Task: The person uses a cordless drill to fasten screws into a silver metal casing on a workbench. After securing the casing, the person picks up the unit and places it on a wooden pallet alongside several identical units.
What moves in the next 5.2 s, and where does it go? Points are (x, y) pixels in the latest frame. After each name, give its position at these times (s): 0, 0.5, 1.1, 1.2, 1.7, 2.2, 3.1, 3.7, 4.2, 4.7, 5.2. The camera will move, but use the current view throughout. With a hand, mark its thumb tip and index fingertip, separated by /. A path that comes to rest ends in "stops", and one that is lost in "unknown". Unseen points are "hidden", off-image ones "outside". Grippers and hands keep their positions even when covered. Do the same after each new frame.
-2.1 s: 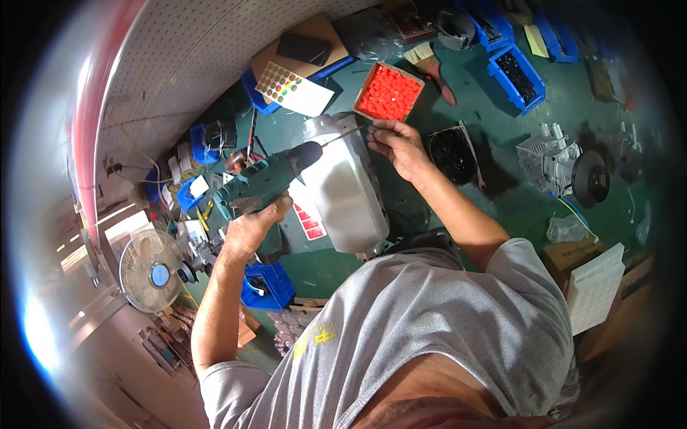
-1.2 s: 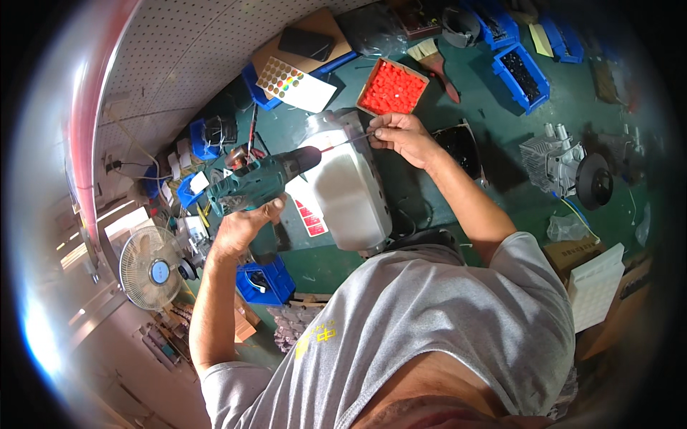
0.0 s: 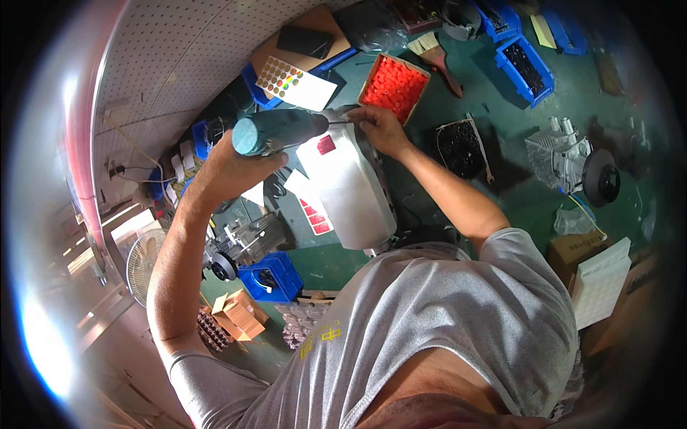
teal cordless drill: (270, 132) (288, 134) (286, 131) (286, 131) (287, 131) (277, 139) (319, 216) (324, 223) (297, 222) (291, 221) (246, 189)
small black screw: hidden hidden hidden hidden hidden hidden hidden hidden (407, 116) (400, 130) hidden
left hand: (282, 161)/(281, 138) (291, 157)/(285, 139) (291, 154)/(291, 137) (291, 156)/(293, 138) (297, 154)/(301, 139) (294, 166)/(297, 152) (347, 231)/(343, 221) (349, 238)/(347, 225) (325, 230)/(324, 223) (319, 231)/(319, 225) (273, 218)/(268, 198)
right hand: (362, 123)/(350, 117) (318, 117)/(328, 116) (318, 122)/(329, 118) (318, 121)/(329, 118) (316, 123)/(328, 115) (313, 119)/(324, 117) (452, 120)/(451, 115) (483, 106)/(486, 101) (415, 117)/(410, 112) (407, 131)/(399, 124) (363, 122)/(354, 118)

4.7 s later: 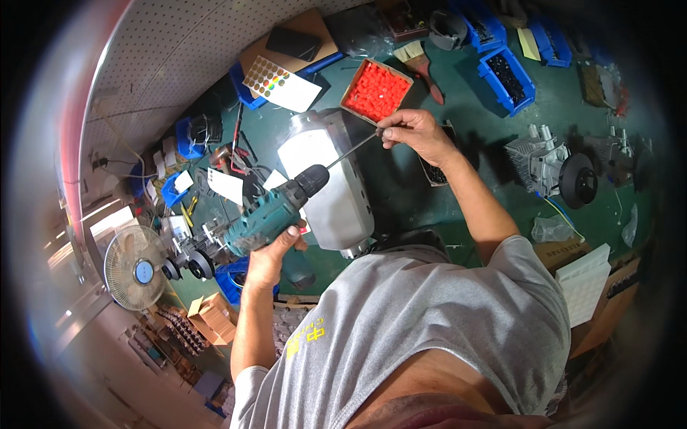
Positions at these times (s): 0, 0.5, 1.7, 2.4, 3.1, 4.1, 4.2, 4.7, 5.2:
teal cordless drill: (269, 217) (228, 182) (267, 129) (262, 125) (236, 203) (283, 282) (282, 289) (282, 299) (286, 304)
small black screw: hidden hidden hidden hidden hidden hidden hidden (373, 231) (371, 255)
left hand: (297, 227)/(297, 222) (252, 212)/(248, 192) (268, 152)/(266, 132) (278, 151)/(278, 139) (260, 227)/(254, 206) (305, 290)/(299, 279) (303, 296)/(298, 286) (301, 309)/(298, 299) (304, 316)/(301, 307)
right hand: (387, 133)/(380, 127) (345, 123)/(336, 119) (298, 121)/(316, 118) (300, 120)/(314, 119) (350, 93)/(350, 91) (445, 146)/(446, 140) (446, 148)/(447, 143) (381, 234)/(380, 226) (378, 257)/(378, 249)

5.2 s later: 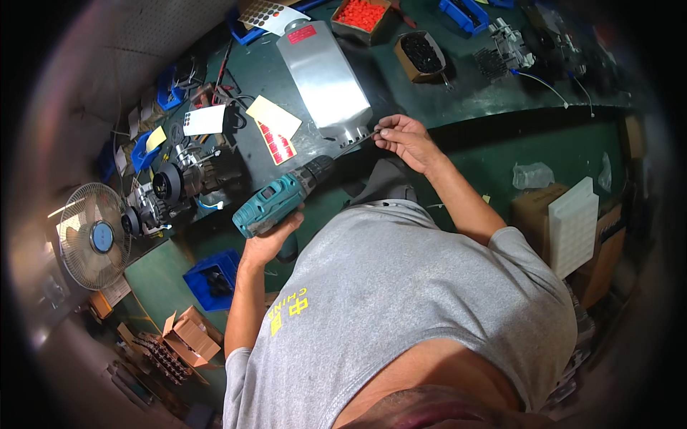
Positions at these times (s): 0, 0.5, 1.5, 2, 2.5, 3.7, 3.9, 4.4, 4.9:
teal cordless drill: (276, 201) (292, 178) (356, 127) (328, 117) (288, 113) (240, 136) (230, 126) (216, 90) (241, 19)
small black screw: hidden hidden hidden hidden hidden (324, 43) (297, 40) (288, 51) hidden
left hand: (301, 217)/(297, 205) (307, 195)/(305, 178) (333, 150)/(334, 133) (345, 146)/(346, 113) (315, 125)/(305, 112) (263, 138)/(263, 131) (251, 126)/(248, 122) (235, 93)/(228, 79) (237, 49)/(237, 43)
right hand: (384, 131)/(383, 124) (380, 140)/(378, 132) (341, 146)/(345, 140) (365, 145)/(365, 145) (418, 60)/(420, 56) (330, 36)/(325, 37) (303, 35)/(299, 37) (289, 40)/(289, 51) (281, 38)/(281, 44)

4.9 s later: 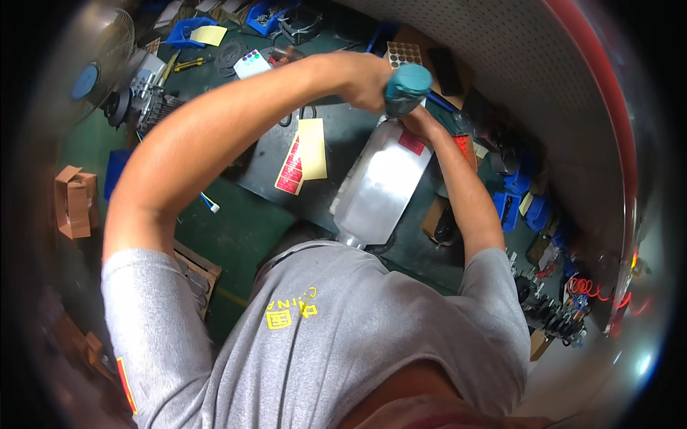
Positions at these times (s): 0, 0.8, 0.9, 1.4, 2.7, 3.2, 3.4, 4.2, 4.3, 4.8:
teal cordless drill: (407, 89) (436, 96) (430, 93) (391, 85) (394, 89) (425, 91) (427, 91) (391, 59) (330, 83) (282, 190)
left hand: (371, 109)/(376, 95) (399, 115)/(398, 107) (395, 114)/(393, 105) (379, 112)/(384, 99) (380, 110)/(385, 98) (377, 92)/(401, 84) (382, 96)/(399, 90) (361, 89)/(368, 68) (335, 118)/(342, 86) (298, 199)/(294, 190)
right hand: (393, 109)/(385, 110) (416, 112)/(410, 107) (435, 118)/(429, 110) (428, 169)/(426, 161) (433, 152)/(429, 144) (434, 132)/(431, 124) (423, 126)/(417, 118) (425, 124)/(417, 119) (424, 119)/(417, 114) (396, 97)/(395, 95)

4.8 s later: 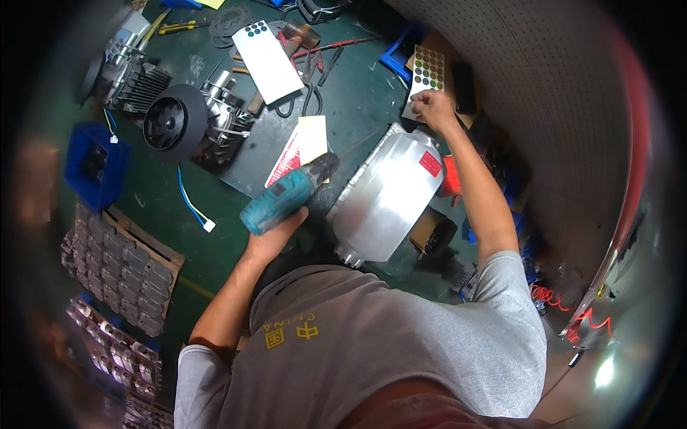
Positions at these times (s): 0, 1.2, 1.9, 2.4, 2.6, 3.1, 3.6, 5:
teal cordless drill: (283, 198) (286, 203) (296, 190) (326, 150) (345, 138) (473, 121) (462, 121) (484, 147)
left hand: (304, 211)/(298, 199) (301, 217)/(294, 206) (314, 205)/(310, 191) (347, 172)/(340, 157) (363, 164)/(362, 139) (441, 137)/(446, 116) (430, 138)/(434, 117) (473, 172)/(470, 154)
right hand: (411, 105)/(410, 101) (409, 131)/(404, 128) (416, 119)/(411, 116) (432, 132)/(427, 129) (431, 132)/(425, 129) (430, 130)/(424, 130) (429, 130)/(423, 130) (411, 186)/(407, 180)

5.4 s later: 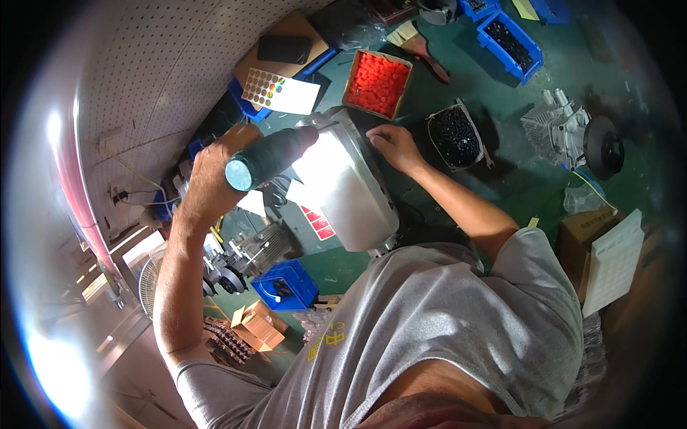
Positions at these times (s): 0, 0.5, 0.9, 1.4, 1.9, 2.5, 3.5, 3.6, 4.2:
teal cordless drill: (266, 159) (260, 139) (260, 139) (255, 142) (247, 149) (269, 199) (361, 297) (368, 298) (390, 315)
left hand: (262, 169)/(262, 143) (256, 151)/(256, 122) (249, 155)/(251, 119) (251, 170)/(238, 128) (252, 173)/(251, 153) (288, 214)/(286, 202) (382, 299)/(379, 290) (387, 302)/(383, 294) (406, 320)/(402, 314)
right hand: (373, 139)/(370, 136) (374, 141)/(370, 138) (374, 139)/(370, 137) (362, 129)/(356, 125) (335, 130)/(326, 126) (464, 95)/(457, 85) (498, 173)/(496, 166) (507, 193)/(506, 185) (510, 227)/(508, 221)

